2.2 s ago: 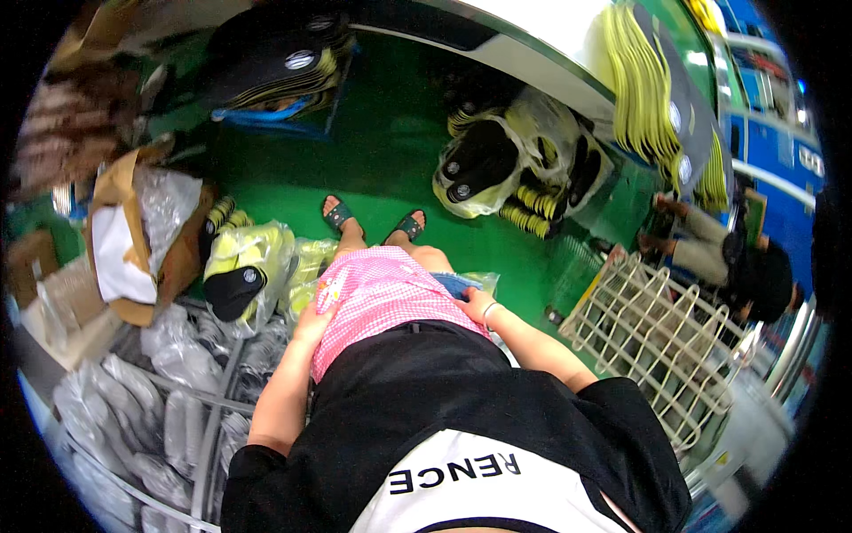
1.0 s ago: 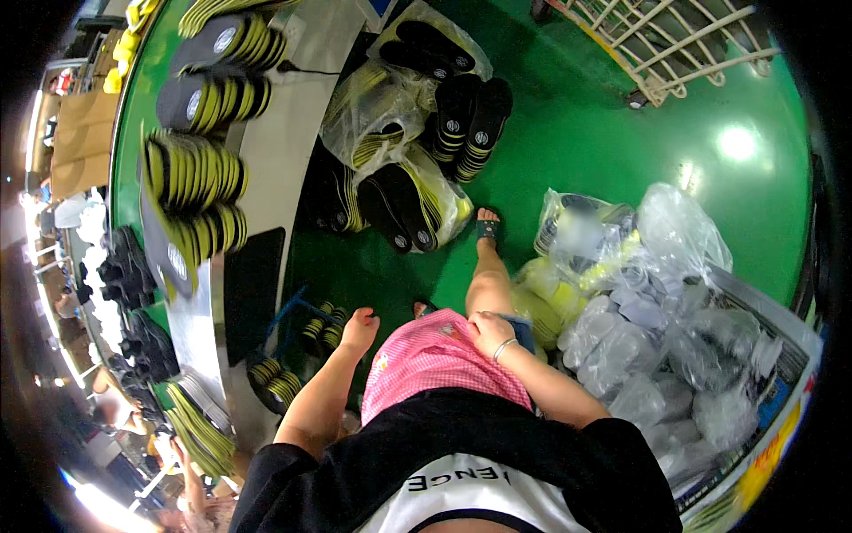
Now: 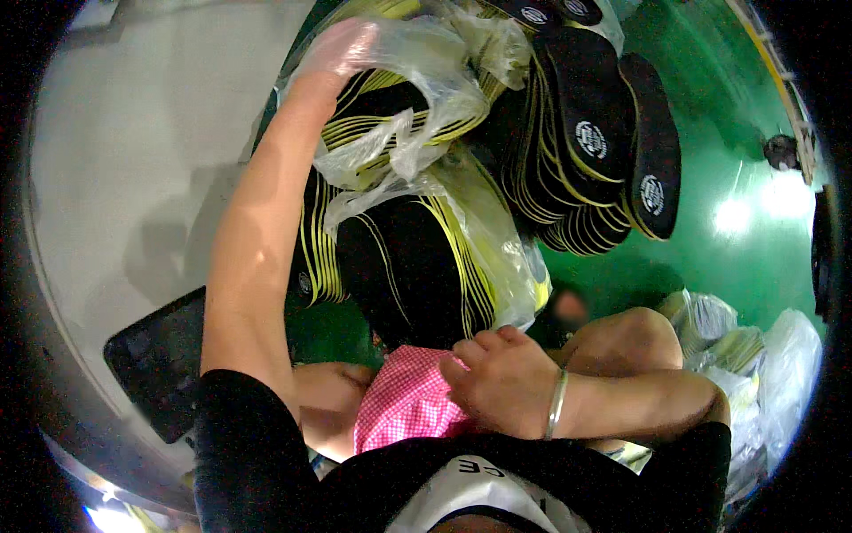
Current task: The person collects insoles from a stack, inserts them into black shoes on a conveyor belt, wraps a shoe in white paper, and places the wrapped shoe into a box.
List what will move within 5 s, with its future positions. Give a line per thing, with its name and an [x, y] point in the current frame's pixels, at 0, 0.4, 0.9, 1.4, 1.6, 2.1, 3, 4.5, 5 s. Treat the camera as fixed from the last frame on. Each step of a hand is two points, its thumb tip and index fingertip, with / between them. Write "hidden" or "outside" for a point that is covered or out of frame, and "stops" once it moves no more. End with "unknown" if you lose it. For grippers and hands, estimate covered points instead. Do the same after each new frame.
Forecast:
bunch of black and yellow insoles: hidden hidden hidden hidden hidden [342, 229] [574, 180] [535, 153] [468, 217]
bunch of black and yellow insoles: hidden hidden hidden hidden hidden hidden hidden [415, 204] [331, 178]
left hand: [376, 29]/[379, 24] [376, 119]/[367, 97] [343, 54]/[332, 47] [341, 94]/[337, 88] [350, 106]/[344, 106] [294, 237]/[294, 217] [393, 100]/[377, 80] [355, 193]/[374, 177] [325, 194]/[402, 134]
right hand: [459, 399]/[454, 374] [459, 418]/[443, 392] [454, 422]/[433, 391] [461, 414]/[442, 380] [458, 397]/[440, 370] [428, 303]/[419, 243] [646, 169]/[612, 124] [573, 134]/[551, 110] [549, 195]/[464, 180]

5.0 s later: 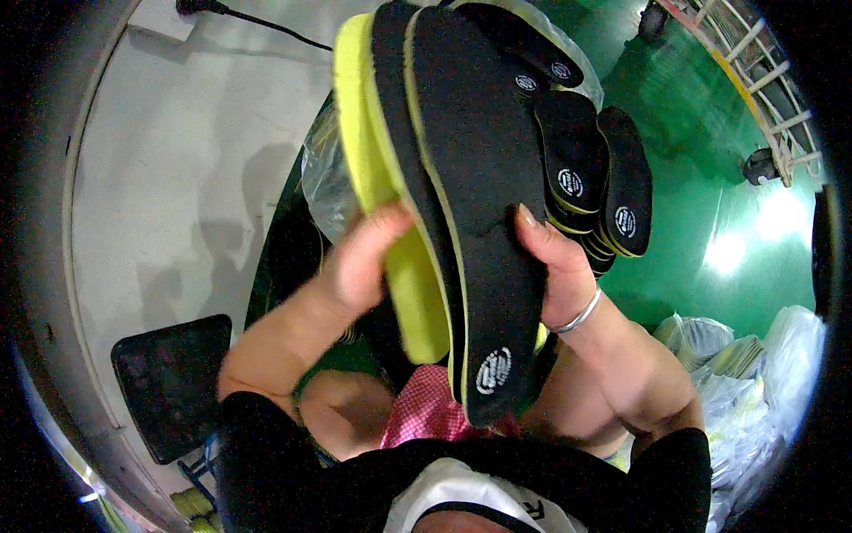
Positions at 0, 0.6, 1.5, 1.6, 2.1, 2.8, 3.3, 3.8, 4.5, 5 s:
bunch of black and yellow insoles: [477, 213] [413, 230] [611, 523] hidden hidden hidden hidden hidden hidden hidden
bunch of black and yellow insoles: [386, 200] [329, 258] [730, 359] [810, 322] hidden hidden hidden hidden hidden hidden
left hand: [392, 200]/[430, 178] [381, 193]/[397, 170] unknown
right hand: [524, 204]/[472, 205] [453, 244]/[431, 231] [680, 476]/[662, 436] unknown

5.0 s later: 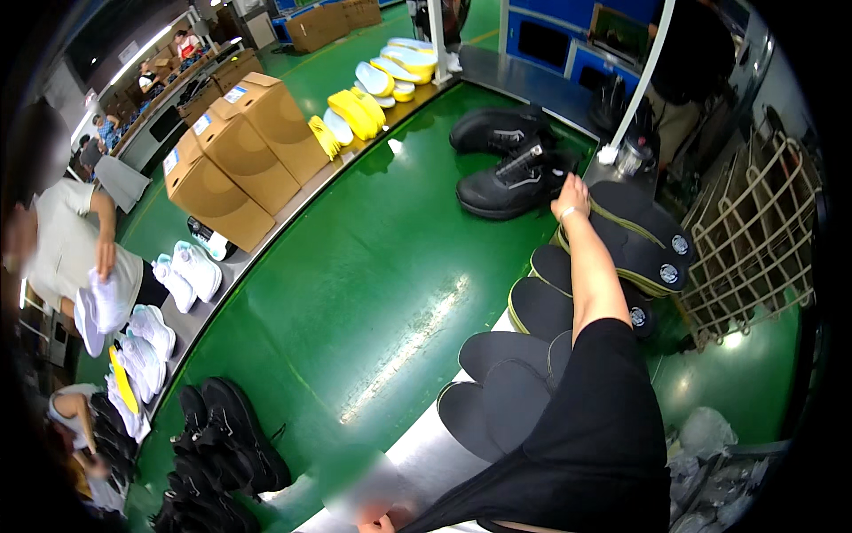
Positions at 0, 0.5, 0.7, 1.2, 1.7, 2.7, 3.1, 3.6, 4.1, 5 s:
black shoe: [513, 187] [504, 186] [476, 178] [320, 461] [369, 510] [378, 499] [379, 498] [368, 504] [367, 508] [349, 505]
black insole with yellow underside: hidden hidden hidden hidden hidden hidden hidden [509, 476] [533, 443] outside
left hand: [381, 492]/[378, 487] [384, 506]/[381, 499] [380, 499]/[377, 493] [342, 508]/[344, 474] [383, 532]/[373, 512] [349, 493]/[337, 470] [349, 493]/[338, 469] [335, 514]/[326, 501] [334, 515]/[327, 501] [334, 507]/[335, 497]
right hand: [558, 200]/[570, 173] [531, 179]/[543, 164] [485, 161]/[492, 145] [324, 471]/[331, 452] outside/[416, 523] [349, 477]/[359, 471] [350, 472]/[358, 470] [406, 497]/[409, 465] [524, 432]/[554, 391] [391, 516]/[390, 508]

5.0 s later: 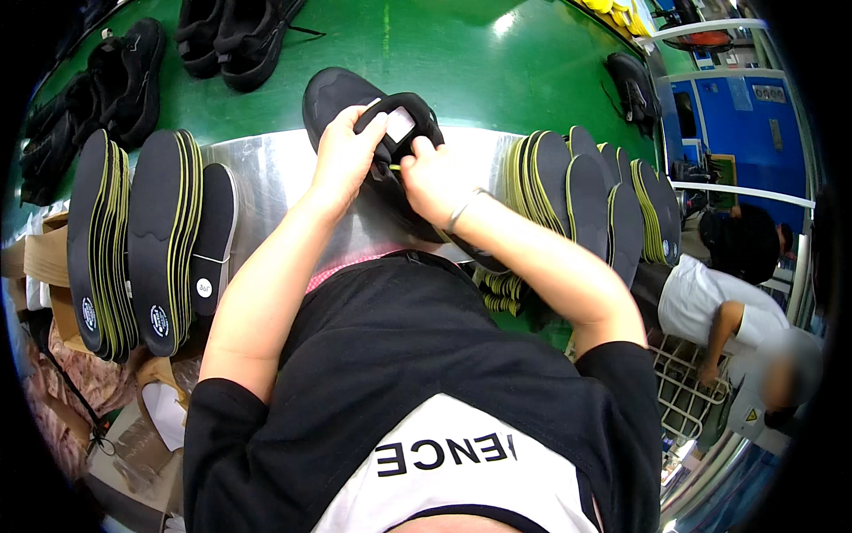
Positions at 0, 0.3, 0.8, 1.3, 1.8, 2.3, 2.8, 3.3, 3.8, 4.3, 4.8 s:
black shoe: [379, 140] [378, 149] [382, 152] [382, 151] [382, 153] [387, 154] [386, 169] [383, 147] [388, 141] [388, 146] [393, 151]
black insole with yellow underside: [433, 200] [427, 186] [424, 176] [420, 172] [416, 175] [426, 191] [422, 201] hidden hidden hidden hidden
left hand: [383, 119]/[380, 117] [385, 120]/[382, 120] [386, 123]/[382, 121] [385, 125]/[381, 122] [384, 123]/[381, 121] [386, 122]/[382, 119] [364, 153]/[362, 143] [393, 133]/[387, 117] [396, 126]/[390, 114] stops
right hand: [412, 187]/[418, 179] [442, 234]/[456, 190] [450, 205]/[462, 202] [435, 207]/[435, 197] [437, 206]/[431, 201] [466, 234]/[459, 216] [476, 150]/[459, 141] [382, 164]/[373, 148] [429, 179]/[428, 171] [435, 185]/[420, 167] [467, 241]/[452, 209]

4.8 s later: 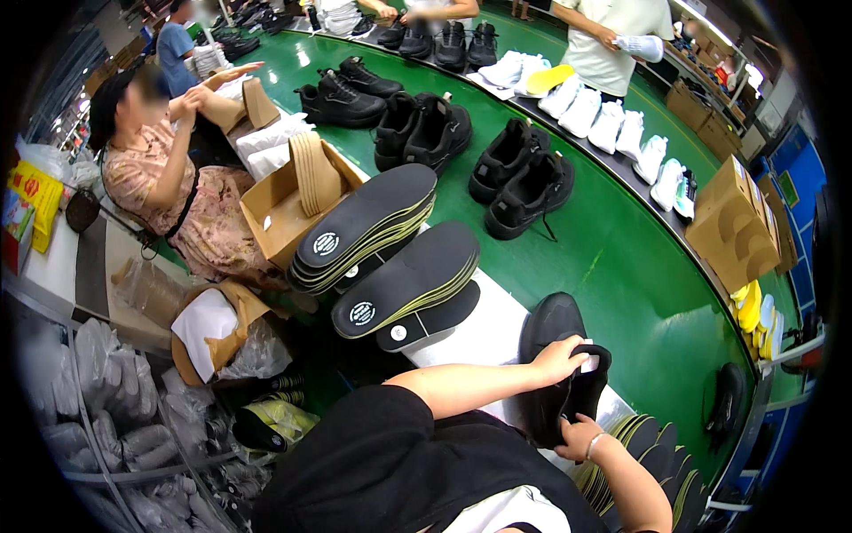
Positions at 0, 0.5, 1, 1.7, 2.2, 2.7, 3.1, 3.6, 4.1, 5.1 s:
black shoe: [562, 366] [554, 335] [541, 341] [565, 346] [549, 332] stops
black shoe: [726, 402] [726, 402] [726, 402] [726, 402] [723, 402] [719, 347] [665, 354] [609, 408] [597, 399] [605, 403]
black insole with yellow underside: hidden hidden [539, 377] hidden hidden hidden [522, 368] stops
left hand: [585, 355]/[584, 343] [574, 312]/[572, 302] [519, 346]/[534, 304] [565, 312]/[563, 296] [539, 295]/[530, 289] [547, 411]/[561, 402] [594, 413]/[595, 367] [590, 399]/[585, 402] [602, 418]/[610, 393] [589, 438]/[629, 406]
right hand: [559, 452]/[565, 428] [523, 408]/[523, 399] [606, 400]/[610, 388] [699, 415]/[695, 428] [702, 413]/[701, 423] [738, 348]/[734, 346] [694, 382]/[689, 373] [604, 434]/[600, 425] [582, 457]/[583, 449] [581, 455]/[583, 455]

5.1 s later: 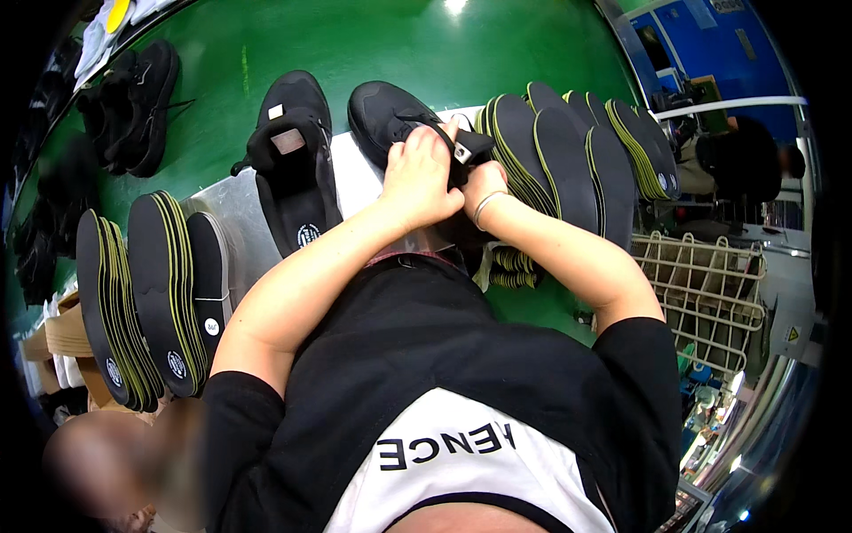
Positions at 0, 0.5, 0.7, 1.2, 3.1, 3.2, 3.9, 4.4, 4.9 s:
black shoe: [415, 149] [445, 158] [440, 156] [430, 166] [374, 139] [371, 141] [393, 166] [393, 166] [414, 166]
black insole with yellow underside: [610, 184] [610, 189] [610, 190] [610, 193] [375, 70] [382, 63] [455, 109] [433, 89] [551, 233]
left hand: [450, 188]/[449, 121] [469, 192]/[450, 130] [447, 190]/[458, 146] [439, 111]/[432, 106] [469, 163]/[455, 152] [471, 159]/[455, 152] [438, 70]/[416, 55] [447, 82]/[427, 64] [443, 184]/[436, 132]
right hand: [473, 198]/[476, 194] [489, 83]/[487, 100] [482, 59]/[488, 37] [592, 213]/[621, 201] [424, 79]/[400, 60] [432, 80]/[409, 57] [477, 168]/[477, 132] [450, 158]/[457, 125] [552, 243]/[542, 253]

